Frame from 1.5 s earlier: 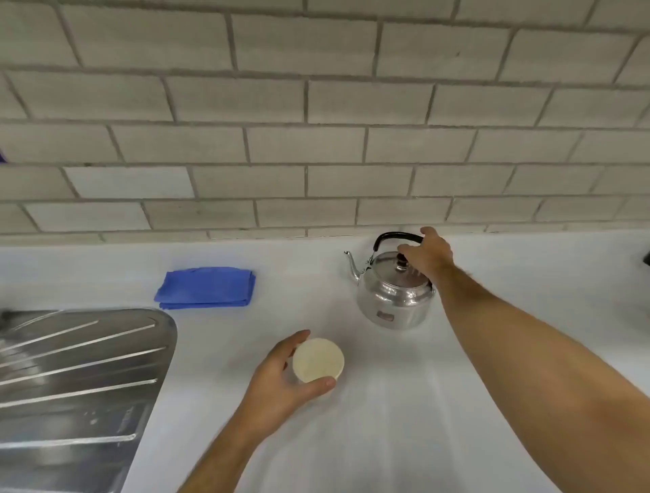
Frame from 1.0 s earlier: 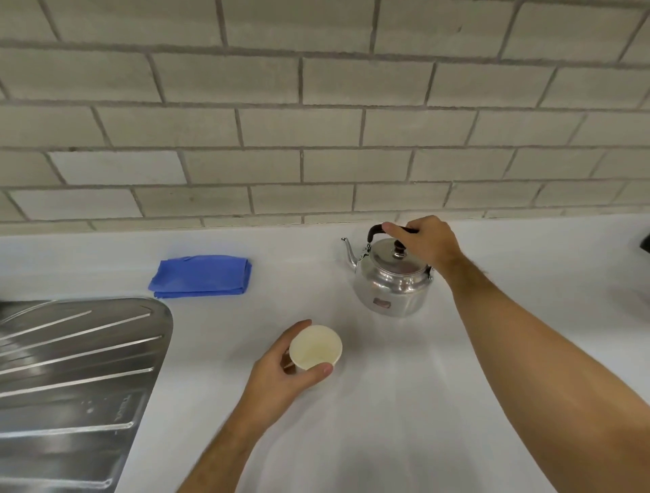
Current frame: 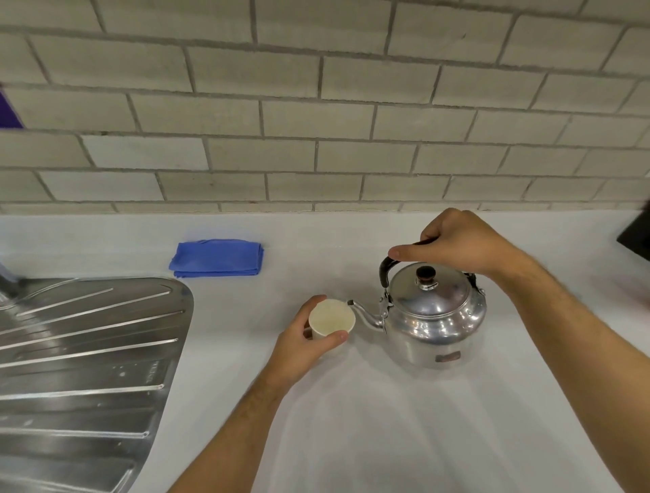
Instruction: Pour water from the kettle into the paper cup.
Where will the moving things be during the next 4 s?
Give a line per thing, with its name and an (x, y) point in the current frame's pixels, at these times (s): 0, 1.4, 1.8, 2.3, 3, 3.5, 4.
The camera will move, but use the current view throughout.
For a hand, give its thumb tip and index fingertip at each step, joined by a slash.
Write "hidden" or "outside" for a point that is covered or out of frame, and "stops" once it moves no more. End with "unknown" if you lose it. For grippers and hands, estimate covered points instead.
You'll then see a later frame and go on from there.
silver kettle with black handle: (433, 315) (447, 314) (449, 314) (448, 313) (447, 311) (433, 321) (419, 271)
right hand: (393, 255)/(454, 244) (387, 267)/(443, 254) (386, 266)/(441, 252) (384, 266)/(440, 251) (383, 265)/(437, 253) (403, 259)/(460, 265) (413, 208)/(457, 227)

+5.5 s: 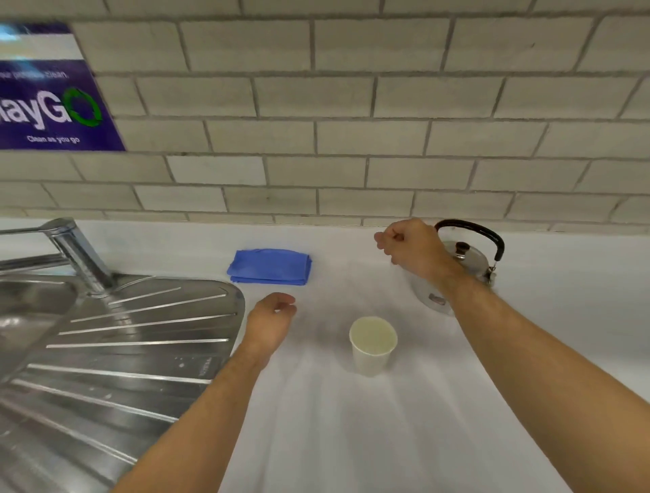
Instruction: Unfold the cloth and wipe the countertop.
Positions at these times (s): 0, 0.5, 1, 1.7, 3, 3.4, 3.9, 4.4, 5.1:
blue cloth: (270, 265) (267, 262) (266, 263) (263, 244) outside (264, 403) (240, 412) (285, 320) (330, 453)
left hand: (290, 307)/(295, 300) (238, 284)/(246, 269) (232, 265)/(239, 264) (218, 229)/(229, 228) outside/(334, 472) (299, 389)/(298, 354) (264, 416)/(261, 377) (304, 319)/(305, 298) (360, 452)/(350, 404)
right hand: (379, 237)/(383, 252) (301, 281)/(297, 266) (298, 277)/(297, 270) (305, 229)/(297, 227) (422, 457)/(418, 420) (417, 440)/(438, 398) (429, 434)/(447, 395) (428, 420)/(448, 386) (436, 416)/(447, 386)

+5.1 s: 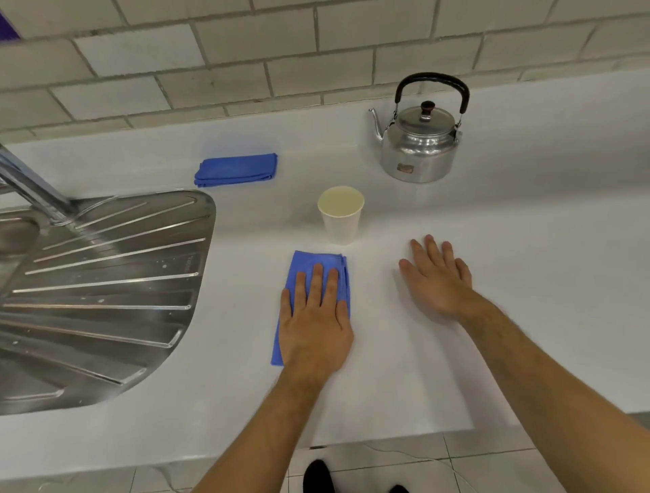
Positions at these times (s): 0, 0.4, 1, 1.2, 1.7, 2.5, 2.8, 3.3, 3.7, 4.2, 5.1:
blue cloth: (313, 303) (412, 292) (449, 270) (436, 232) (449, 270) (501, 303) (411, 323) (440, 263) (385, 213) (338, 188) (323, 179)
left hand: (339, 299)/(327, 265) (452, 300)/(437, 264) (329, 278)/(332, 250) (286, 266)/(282, 237) (282, 258)/(274, 232) (283, 259)/(275, 234) (283, 258)/(276, 234) (284, 259)/(276, 233) (284, 257)/(275, 230) (284, 256)/(278, 232) (279, 238)/(279, 229)
right hand: (405, 262)/(415, 240) (451, 254)/(446, 238) (400, 264)/(436, 243) (390, 227)/(416, 208) (412, 274)/(423, 244) (451, 298)/(474, 266) (349, 326)/(381, 288) (406, 262)/(415, 235) (361, 219)/(348, 210) (332, 199)/(314, 189) (319, 168)/(312, 175)

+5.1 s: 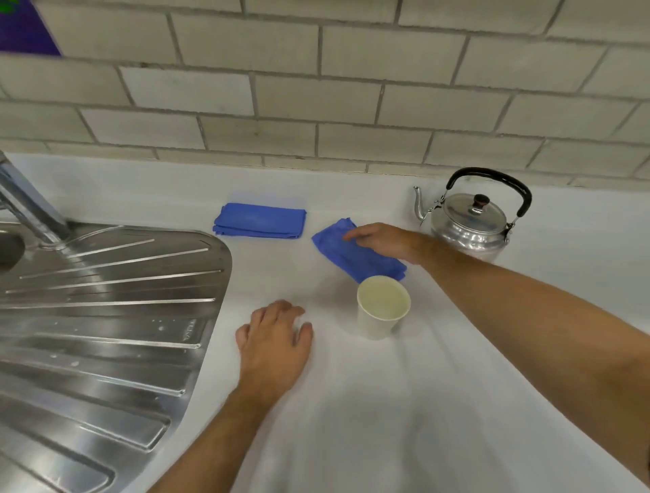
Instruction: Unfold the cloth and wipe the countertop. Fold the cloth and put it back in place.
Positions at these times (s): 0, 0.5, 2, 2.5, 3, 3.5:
blue cloth: (357, 254) (359, 253) (278, 461) (345, 425) (301, 350) (255, 236)
left hand: (303, 322)/(302, 306) (382, 258)/(359, 228) (240, 445)/(243, 388) (302, 411)/(280, 387) (267, 333)/(251, 337) (213, 235)/(226, 230)
right hand: (355, 243)/(345, 246) (413, 308)/(432, 284) outside/(325, 461) (379, 447)/(404, 421) (343, 370)/(351, 344) (298, 250)/(285, 229)

